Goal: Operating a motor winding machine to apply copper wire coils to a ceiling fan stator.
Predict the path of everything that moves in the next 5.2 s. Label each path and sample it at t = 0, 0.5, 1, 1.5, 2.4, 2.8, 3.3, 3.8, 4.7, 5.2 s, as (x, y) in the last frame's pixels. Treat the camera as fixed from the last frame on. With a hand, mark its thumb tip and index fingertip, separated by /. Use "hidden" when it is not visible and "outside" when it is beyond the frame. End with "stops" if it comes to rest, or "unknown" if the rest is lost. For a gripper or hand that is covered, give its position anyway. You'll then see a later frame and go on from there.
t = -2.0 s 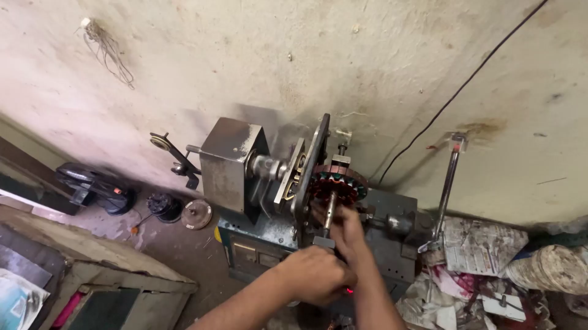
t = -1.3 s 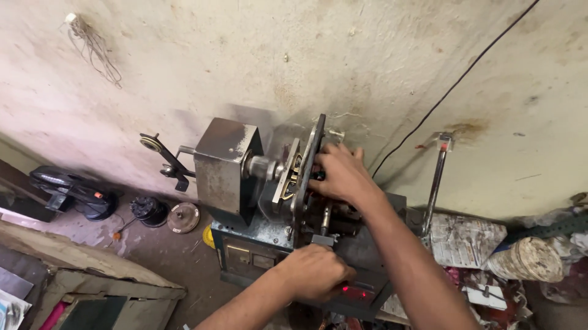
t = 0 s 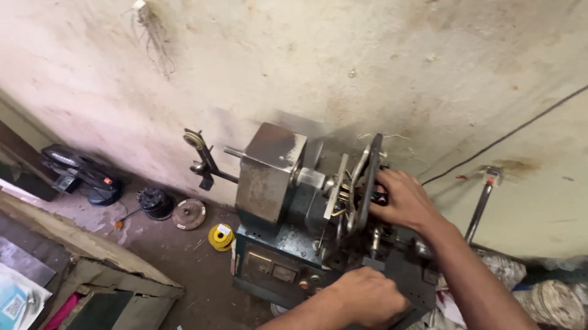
ceiling fan stator with copper coils: (380, 195) (379, 193) (381, 193) (382, 195) (387, 196) (392, 198) (390, 198) stops
right hand: (369, 205)/(374, 183) (365, 199)/(374, 181) (371, 197)/(378, 181) (371, 200)/(381, 181) (378, 198)/(387, 184) (381, 201)/(393, 183) (387, 201)/(395, 188) (379, 200)/(388, 186) (374, 200)/(376, 184) (373, 200)/(380, 184)

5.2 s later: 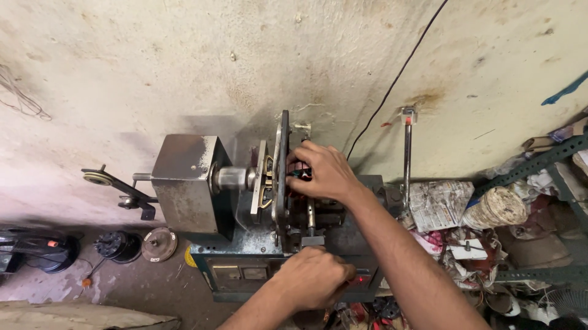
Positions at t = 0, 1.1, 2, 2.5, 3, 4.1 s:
bent metal winding flyer arm: (231, 178) (231, 178) (231, 178) (239, 195) (237, 159) (241, 163)
left hand: (337, 288)/(338, 281) (336, 286)/(338, 278) (292, 288)/(294, 272) (258, 196)/(235, 176) (224, 137)/(226, 122) (243, 255)/(251, 242)
right hand: (291, 182)/(294, 163) (292, 183)/(291, 165) (361, 189)/(366, 176) unknown

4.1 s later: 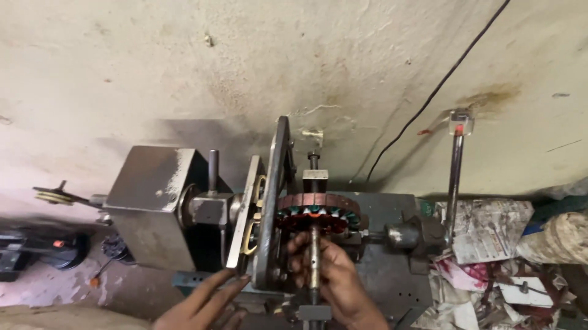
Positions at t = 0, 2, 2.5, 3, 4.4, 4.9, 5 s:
ceiling fan stator with copper coils: (318, 213) (329, 218) (323, 221) (330, 218) (320, 211) stops
long steel lever with clear knob: (455, 182) hidden hidden (481, 189) (452, 177) stops
left hand: (230, 312)/(241, 295) (316, 210)/(344, 197) (340, 207)/(343, 203) (343, 206)/(337, 207) (352, 187)/(358, 167) stops

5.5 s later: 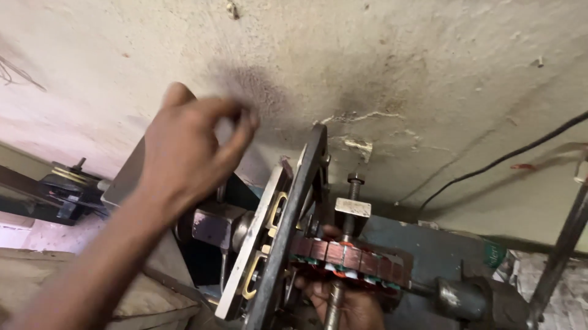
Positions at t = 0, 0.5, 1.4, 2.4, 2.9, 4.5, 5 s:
bent metal winding flyer arm: (219, 227) (215, 231) (210, 235) (204, 254) (228, 198) (211, 227) (211, 227)
left hand: (262, 124)/(258, 121) (193, 225)/(168, 247) (200, 229)/(164, 260) (173, 291)/(178, 230) (196, 214)/(218, 152) outside/(289, 329) outside/(296, 323)
right hand: (324, 284)/(329, 235) (329, 290)/(326, 247) (328, 279)/(325, 255) (328, 278)/(328, 273) (331, 275)/(335, 280) (343, 263)/(340, 262) (333, 271)/(337, 272)

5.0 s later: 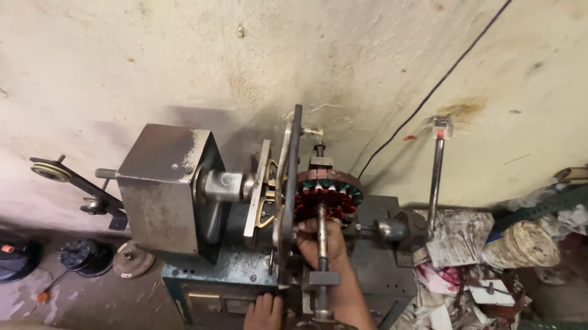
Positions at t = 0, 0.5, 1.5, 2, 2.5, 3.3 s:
ceiling fan stator with copper coils: (328, 192) (328, 192) (286, 192) (280, 187) (283, 193) (302, 203)
left hand: (279, 309)/(277, 300) outside/(353, 327) outside outside outside outside
right hand: (311, 224)/(314, 224) (307, 221)/(304, 221) (273, 216)/(271, 191) (269, 211)/(272, 183) (270, 212)/(273, 187) (293, 214)/(301, 179)

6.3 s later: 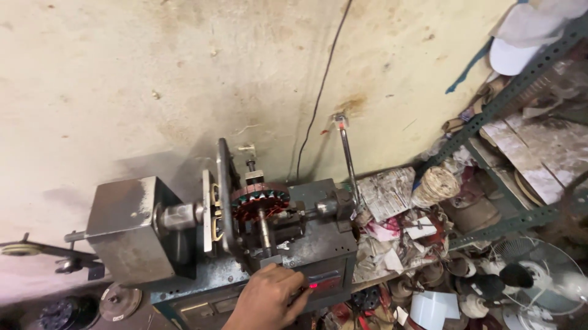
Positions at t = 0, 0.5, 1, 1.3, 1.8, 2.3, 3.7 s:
left hand: (305, 294)/(297, 289) (301, 296)/(288, 296) (299, 300)/(291, 293) (295, 299)/(295, 282) (291, 293)/(291, 280) (291, 294)/(288, 290) (300, 300)/(289, 297)

